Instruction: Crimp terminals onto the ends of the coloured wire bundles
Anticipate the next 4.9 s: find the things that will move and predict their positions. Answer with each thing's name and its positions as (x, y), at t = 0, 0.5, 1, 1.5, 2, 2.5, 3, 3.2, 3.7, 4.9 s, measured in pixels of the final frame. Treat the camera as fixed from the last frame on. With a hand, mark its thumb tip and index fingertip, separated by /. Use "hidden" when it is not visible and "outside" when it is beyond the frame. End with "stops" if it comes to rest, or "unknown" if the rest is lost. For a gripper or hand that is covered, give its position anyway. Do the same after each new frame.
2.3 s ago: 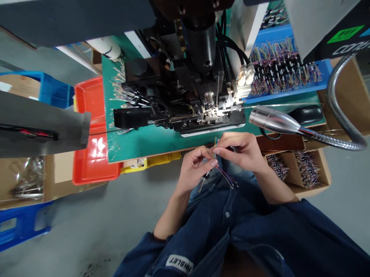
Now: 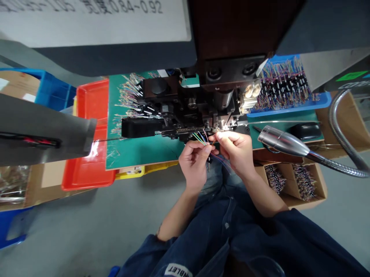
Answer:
right hand: (215, 133)/(210, 142) (215, 142)/(209, 141) (214, 142)/(207, 145) (217, 136)/(209, 145) (217, 131)/(210, 143) (216, 134)/(211, 144) (217, 132)/(210, 142) (217, 131)/(209, 141) (213, 141)/(210, 143) (217, 131)/(211, 143)

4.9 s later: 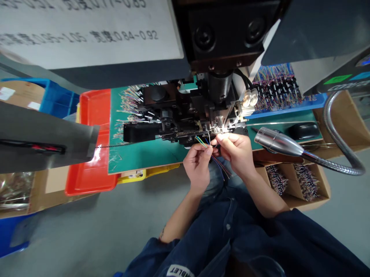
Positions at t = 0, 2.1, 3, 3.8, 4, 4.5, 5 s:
coloured wire bundle with black sleeve: (212, 155) (213, 172) (215, 157) stops
left hand: (210, 147)/(209, 150) (213, 161)/(208, 165) (216, 150)/(212, 155) (212, 148)/(208, 151) (215, 149)/(211, 152) (212, 148)/(208, 152) (213, 148)/(208, 152)
right hand: (215, 134)/(210, 146) (247, 181)/(240, 179) (214, 140)/(212, 149) (214, 135)/(209, 144) (211, 140)/(210, 146) (215, 134)/(212, 144) (215, 134)/(210, 144)

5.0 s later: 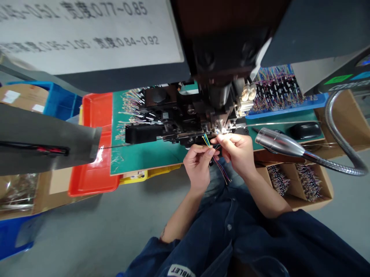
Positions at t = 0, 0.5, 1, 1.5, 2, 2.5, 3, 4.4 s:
right hand: (216, 135)/(211, 145) (214, 140)/(211, 148) (216, 135)/(212, 145) (211, 141)/(209, 147) (215, 135)/(211, 145) (208, 142)/(209, 147) (216, 134)/(213, 146) (216, 135)/(214, 145)

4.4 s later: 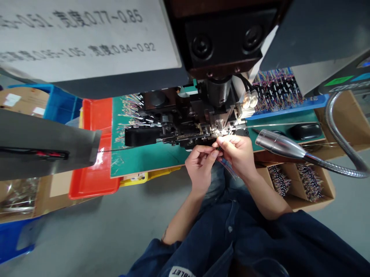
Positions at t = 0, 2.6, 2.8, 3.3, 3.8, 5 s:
coloured wire bundle with black sleeve: hidden (157, 159) (171, 169) (186, 171) (211, 176) (216, 175)
left hand: (217, 150)/(214, 152) (160, 160)/(157, 157) (174, 169)/(170, 167) (185, 175)/(182, 173) (202, 166)/(204, 164) (206, 162)/(205, 165)
right hand: (216, 137)/(214, 147) (246, 174)/(241, 175) (216, 181)/(213, 184) (191, 182)/(195, 189) (220, 185)/(225, 198) (222, 176)/(224, 173)

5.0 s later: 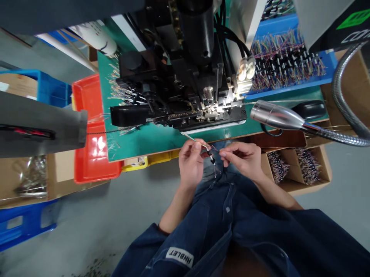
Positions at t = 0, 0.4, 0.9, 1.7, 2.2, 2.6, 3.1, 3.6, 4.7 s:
coloured wire bundle with black sleeve: (212, 156) (216, 158) (216, 154) (214, 153) (219, 155) (210, 149) (208, 140) (207, 136) (208, 134)
left hand: (200, 142)/(201, 147) (219, 150)/(217, 153) (220, 150)/(214, 152) (218, 150)/(213, 154) (223, 155)/(215, 156) (212, 142)/(209, 147) (205, 134)/(205, 136) (204, 131)/(202, 134) (205, 128)/(205, 133)
right hand: (218, 156)/(219, 155) (220, 147)/(221, 145) (215, 149)/(218, 149) (215, 151)/(214, 150) (213, 143)/(215, 148) (212, 139)/(208, 140) (208, 122)/(204, 132) (210, 115)/(207, 129) (209, 114)/(208, 130)

